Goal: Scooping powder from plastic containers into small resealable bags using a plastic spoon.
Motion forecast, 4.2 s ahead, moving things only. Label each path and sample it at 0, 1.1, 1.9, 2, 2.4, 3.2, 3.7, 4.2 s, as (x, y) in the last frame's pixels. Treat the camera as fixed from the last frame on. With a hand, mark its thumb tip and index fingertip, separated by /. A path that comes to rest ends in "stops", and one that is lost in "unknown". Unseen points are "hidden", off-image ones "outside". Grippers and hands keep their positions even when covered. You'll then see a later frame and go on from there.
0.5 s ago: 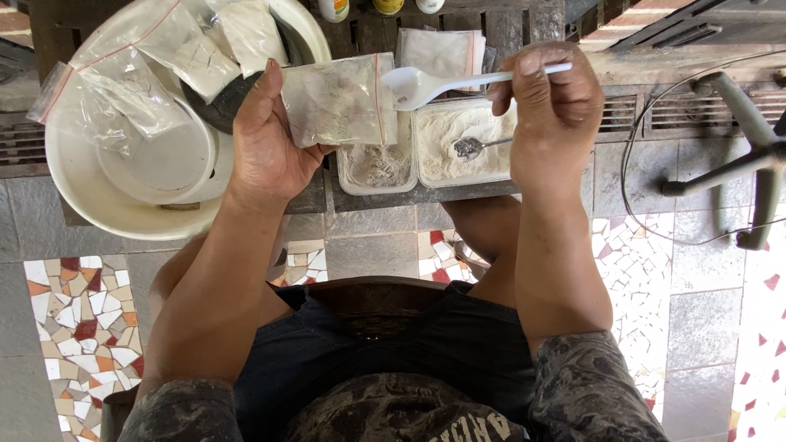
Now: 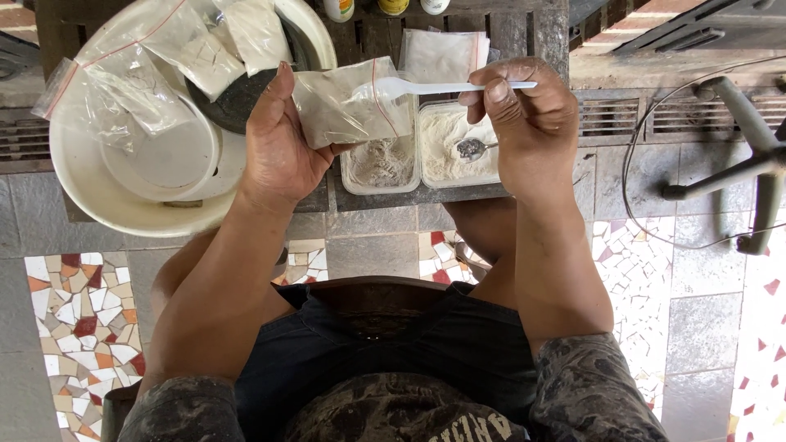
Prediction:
small clear resealable bag with powder: (351, 102) (317, 83) (330, 86) (330, 86) (330, 87) (338, 92) (342, 98) (358, 110)
white plastic spoon: (436, 87) (422, 99) (420, 112) (419, 112) (423, 110) (484, 80) (480, 79) (455, 93)
left hand: (282, 68)/(339, 70) (247, 60)/(305, 51) (255, 63)/(315, 55) (257, 61)/(315, 54) (255, 63)/(315, 53) (269, 63)/(325, 64) (275, 67)/(332, 68) (291, 75)/(351, 81)
right hand: (494, 84)/(483, 80) (450, 86)/(442, 91) (434, 96)/(430, 107) (434, 96)/(431, 106) (439, 92)/(436, 103) (566, 49)/(546, 64) (552, 49)/(539, 62) (500, 79)/(495, 82)

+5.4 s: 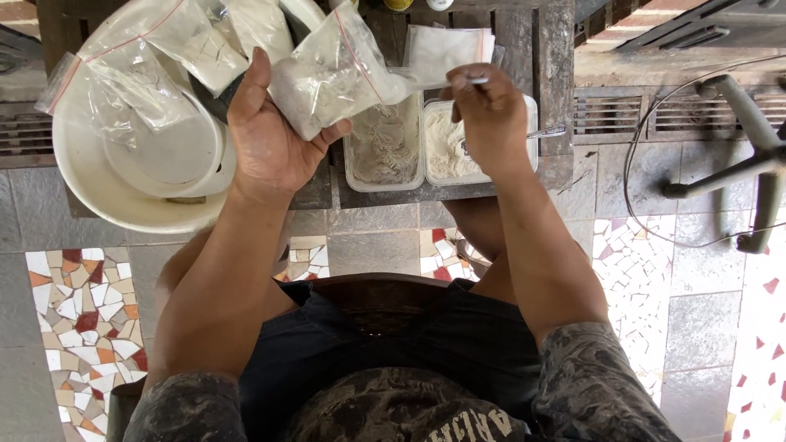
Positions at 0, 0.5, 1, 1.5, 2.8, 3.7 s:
small clear resealable bag with powder: (329, 74) (336, 75) (338, 75) (339, 75) (358, 97) (350, 88)
white plastic spoon: (430, 83) (410, 102) (410, 107) (480, 69) (471, 76) (474, 60)
left hand: (257, 53)/(322, 51) (261, 53)/(327, 47) (261, 54)/(328, 48) (268, 54)/(329, 55) (294, 63)/(355, 76) (278, 57)/(342, 72)
right hand: (456, 83)/(450, 82) (437, 92)/(429, 97) (435, 94)/(428, 100) (541, 50)/(538, 54) (532, 54)/(524, 63) (547, 54)/(542, 54)

